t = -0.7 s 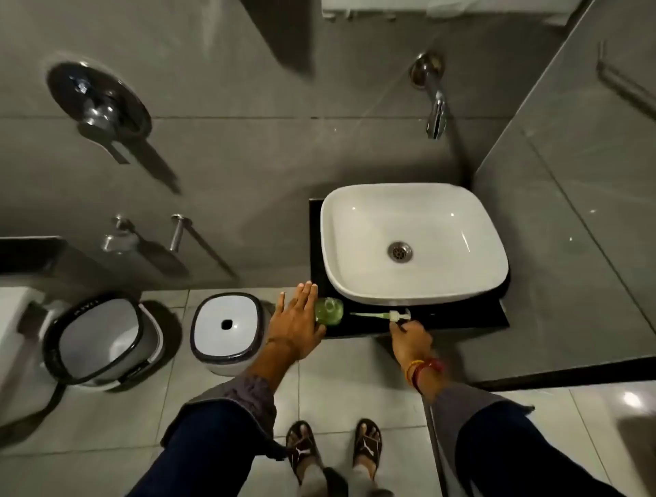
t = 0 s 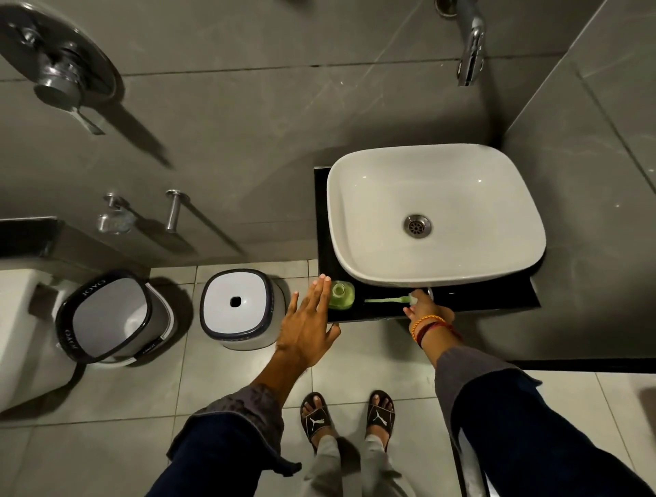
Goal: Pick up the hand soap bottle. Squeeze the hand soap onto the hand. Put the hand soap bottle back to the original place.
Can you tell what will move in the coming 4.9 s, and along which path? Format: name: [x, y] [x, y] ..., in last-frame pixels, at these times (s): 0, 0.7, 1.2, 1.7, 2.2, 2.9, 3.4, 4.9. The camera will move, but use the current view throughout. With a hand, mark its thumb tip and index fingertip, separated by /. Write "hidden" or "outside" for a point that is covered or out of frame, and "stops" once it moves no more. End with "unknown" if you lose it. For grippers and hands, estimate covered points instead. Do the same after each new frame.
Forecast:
white soap pump with tube: [404, 300] [370, 272] [340, 288] stops
left hand: [339, 322]/[326, 278] [339, 320]/[325, 277] [342, 319]/[325, 279] [341, 319]/[326, 279] [343, 319]/[328, 280] [347, 320]/[328, 281] [346, 317]/[327, 280] [321, 311]/[320, 274]
right hand: [412, 294]/[415, 304] [367, 278]/[382, 268] [335, 295]/[343, 283] [330, 286]/[347, 284] [323, 289]/[345, 283] [327, 289]/[347, 289] [330, 285]/[346, 285] [345, 303]/[345, 286]

